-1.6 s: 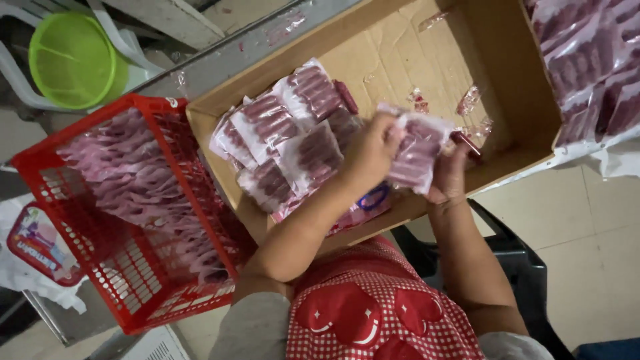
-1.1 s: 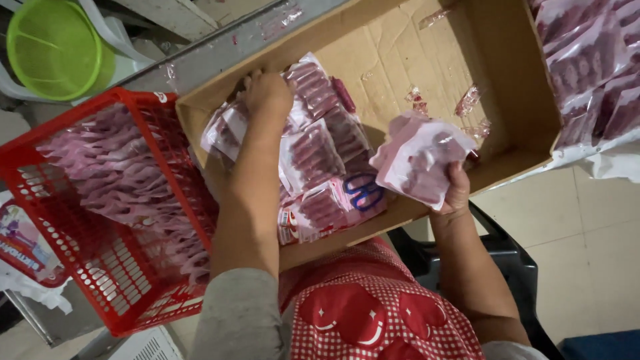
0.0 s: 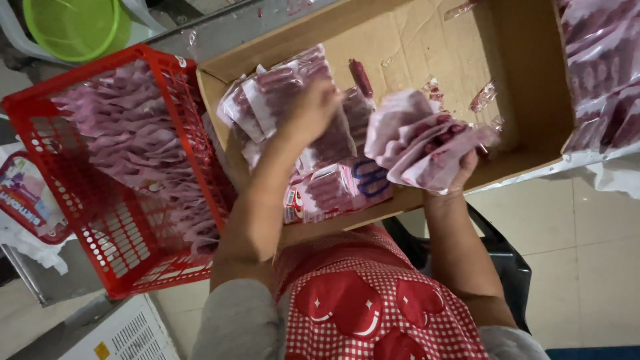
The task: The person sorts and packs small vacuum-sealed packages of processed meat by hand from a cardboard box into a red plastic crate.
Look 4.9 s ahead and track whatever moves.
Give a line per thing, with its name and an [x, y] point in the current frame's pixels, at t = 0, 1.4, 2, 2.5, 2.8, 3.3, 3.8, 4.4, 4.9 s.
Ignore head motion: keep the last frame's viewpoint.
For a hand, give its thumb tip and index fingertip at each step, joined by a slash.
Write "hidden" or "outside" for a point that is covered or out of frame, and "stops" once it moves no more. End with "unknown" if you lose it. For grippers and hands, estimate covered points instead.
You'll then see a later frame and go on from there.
stack of sealed sausage packs: [425, 145] [326, 174] [236, 194] [197, 201] [132, 242] [105, 251] [140, 221] [137, 213] [131, 207]
left hand: [346, 105]/[341, 102] [223, 143]/[228, 148] [191, 171]/[197, 168] [119, 238]/[109, 174] [116, 264]/[87, 220] [102, 244]/[97, 231] [144, 222]/[127, 222] [122, 227]/[143, 219] [129, 214]/[141, 211]
right hand: [461, 140]/[444, 121] [334, 156]/[307, 147] [253, 165]/[224, 163] [240, 171]/[235, 158] [141, 214]/[170, 204] [108, 230]/[117, 214] [155, 197]/[156, 190] [200, 174]/[190, 154] [321, 163]/[328, 149]

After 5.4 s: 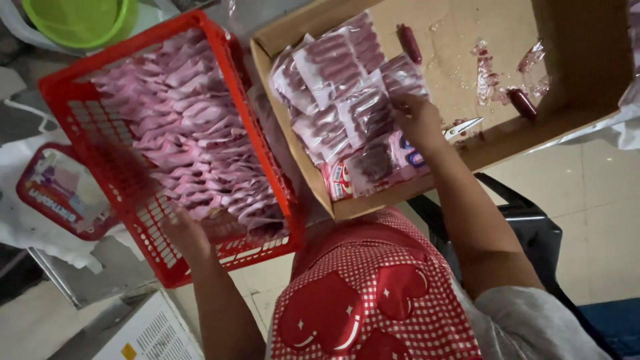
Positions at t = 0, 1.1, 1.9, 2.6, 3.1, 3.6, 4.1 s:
stack of sealed sausage packs: [365, 112] [370, 118] [451, 122] [546, 112] [582, 105] [483, 116] [567, 117]
left hand: [178, 204]/[175, 209] [319, 66]/[311, 70] [425, 94]/[422, 90] [398, 93]/[376, 79] [441, 86]/[432, 74] [489, 90]/[476, 80] [385, 89]/[378, 83]
right hand: [394, 113]/[392, 99] [372, 125]/[375, 104] [459, 126]/[448, 113] [578, 106]/[557, 98] [603, 95]/[577, 82] [518, 106]/[471, 100] [604, 102]/[576, 92]

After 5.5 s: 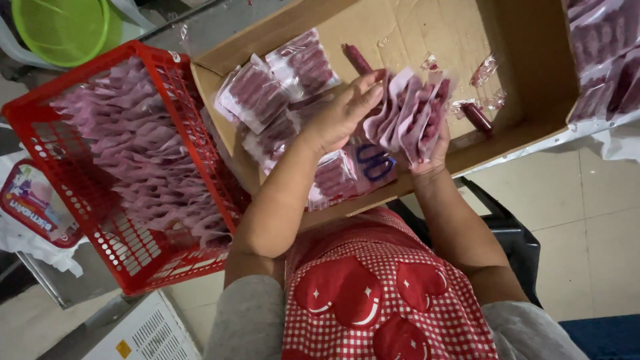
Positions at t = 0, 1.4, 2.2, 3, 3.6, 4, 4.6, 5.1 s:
stack of sealed sausage packs: [410, 118] [433, 127] [305, 176] [223, 265] [138, 289] [177, 251] [149, 255] [163, 243]
left hand: [369, 92]/[376, 79] [319, 130]/[314, 129] [255, 172]/[271, 154] [115, 312]/[80, 333] [120, 305]/[113, 284] [165, 277]/[155, 248] [158, 269]/[155, 234] [185, 250]/[182, 225]
right hand: [430, 105]/[425, 96] [461, 116]/[448, 104] [345, 147]/[332, 144] [226, 241]/[224, 255] [130, 251]/[159, 263] [173, 228]/[181, 223] [154, 205]/[148, 197] [265, 161]/[261, 159]

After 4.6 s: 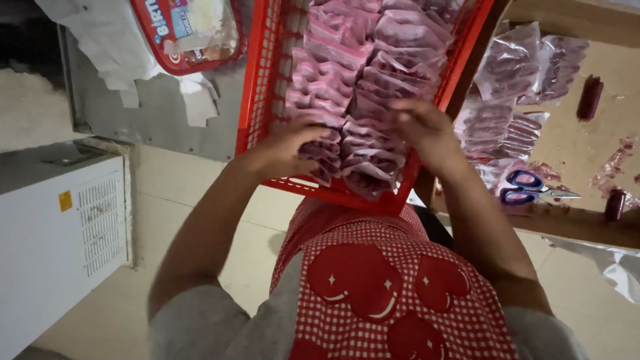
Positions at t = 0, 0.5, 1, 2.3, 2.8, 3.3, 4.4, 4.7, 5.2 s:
stack of sealed sausage packs: hidden [515, 63] [515, 63] [572, 80] [586, 104] [404, 74] outside stops
stack of sealed sausage packs: hidden hidden hidden hidden hidden [608, 88] [542, 70] [547, 75] [600, 109]
left hand: [317, 175]/[330, 135] [333, 168]/[341, 140] [496, 141]/[502, 106] [591, 109]/[587, 110] [581, 129]/[609, 77] [450, 87]/[412, 44] [504, 31]/outside [495, 32]/[482, 26] [521, 45]/[507, 45]
right hand: [396, 114]/[390, 99] [513, 142]/[512, 138] [573, 170]/[576, 164] [574, 102]/[572, 88] [578, 113]/[567, 99] [456, 120]/[487, 52] [554, 80]/[559, 74] [542, 82]/[544, 78] [597, 107]/[613, 85]

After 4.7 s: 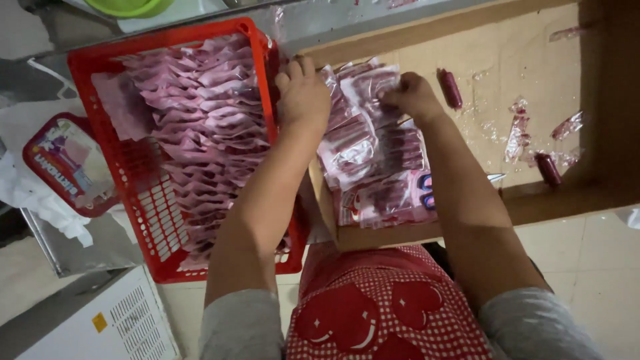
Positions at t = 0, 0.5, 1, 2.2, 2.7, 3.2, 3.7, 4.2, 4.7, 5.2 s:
stack of sealed sausage packs: [372, 95] [421, 109] [363, 148] [104, 187] [150, 159] [151, 168] stops
stack of sealed sausage packs: hidden hidden hidden [325, 159] [325, 159] [342, 151] [372, 139] [368, 118] [324, 139] [290, 139]
left hand: [322, 75]/[314, 73] [318, 90]/[313, 93] [358, 117]/[353, 104] [131, 180]/[104, 169] [178, 156]/[164, 149] [305, 154]/[298, 133] [352, 162]/[349, 128] [355, 126]/[331, 100] [309, 121]/[293, 104] [261, 133]/[261, 132]
right hand: [381, 97]/[388, 90] [427, 104]/[440, 76] [434, 111]/[364, 93] [250, 166]/[246, 135] [400, 119]/[407, 109] [340, 155]/[360, 136] [367, 143]/[371, 130] [372, 125]/[368, 106] [320, 152]/[325, 116] [318, 142]/[309, 126]

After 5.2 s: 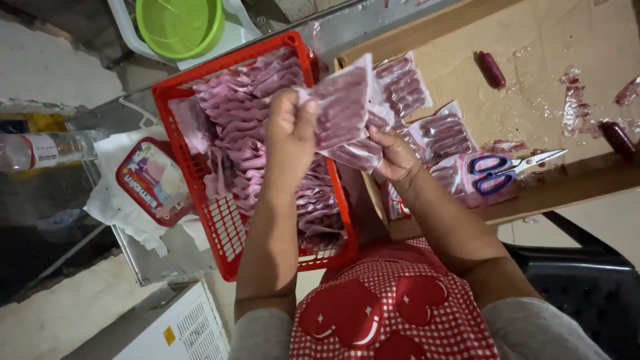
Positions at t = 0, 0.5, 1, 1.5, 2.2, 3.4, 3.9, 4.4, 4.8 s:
stack of sealed sausage packs: [342, 112] [353, 144] [316, 164] [198, 220] [225, 209] [235, 203] stops
stack of sealed sausage packs: [400, 88] [400, 88] [400, 88] [400, 88] [400, 88] [433, 71] [534, 67] [510, 80] [537, 89]
left hand: [319, 105]/[318, 105] [335, 120]/[329, 113] [335, 179]/[305, 142] [211, 224]/[188, 219] [242, 204]/[229, 209] [413, 134]/[416, 117] [433, 124]/[432, 127] [495, 52]/[501, 50] [365, 89]/[361, 77]
right hand: [362, 127]/[352, 116] [365, 130]/[346, 128] [334, 158]/[328, 139] [311, 153]/[306, 125] [437, 101]/[441, 87] [446, 72]/[436, 63] [574, 69]/[536, 49] [580, 68]/[486, 52] [566, 76]/[525, 67]

